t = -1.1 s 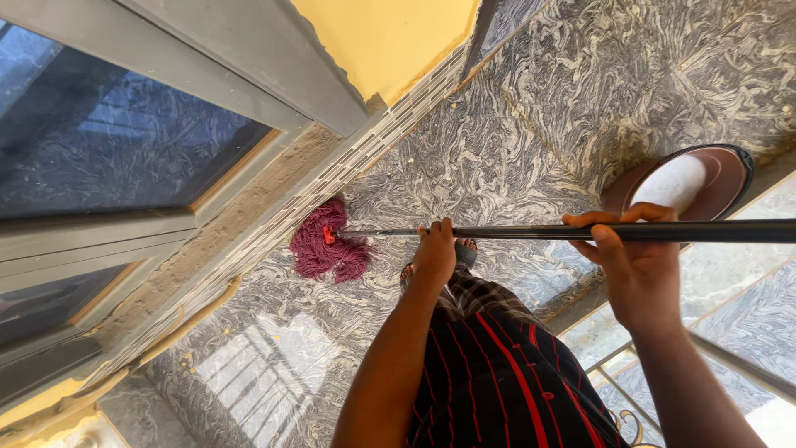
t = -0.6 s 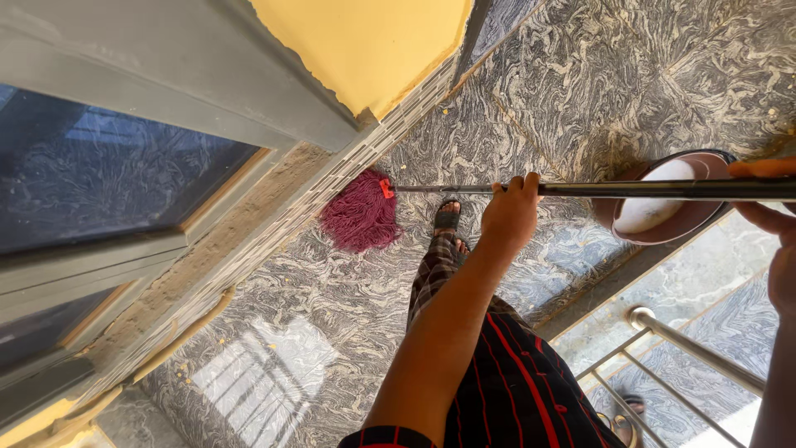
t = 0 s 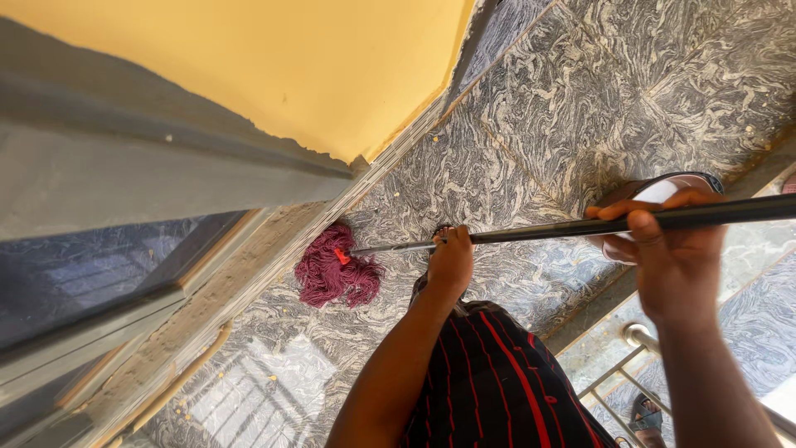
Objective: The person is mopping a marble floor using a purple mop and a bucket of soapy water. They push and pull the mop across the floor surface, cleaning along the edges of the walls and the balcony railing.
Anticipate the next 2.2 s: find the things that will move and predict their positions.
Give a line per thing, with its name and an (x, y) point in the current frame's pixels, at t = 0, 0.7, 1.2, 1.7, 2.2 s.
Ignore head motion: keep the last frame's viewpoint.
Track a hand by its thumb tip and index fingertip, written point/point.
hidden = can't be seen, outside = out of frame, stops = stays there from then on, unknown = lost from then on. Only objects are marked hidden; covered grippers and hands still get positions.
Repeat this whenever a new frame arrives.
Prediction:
purple string mop with black handle: (491, 236) (527, 182) (584, 146) (593, 176) (568, 240)
left hand: (471, 247)/(461, 231) (503, 202)/(493, 186) (556, 174)/(546, 158) (555, 198)/(538, 188) (561, 243)/(550, 230)
right hand: (637, 213)/(665, 209) (732, 119)/(744, 114) outside (780, 84)/outside outside

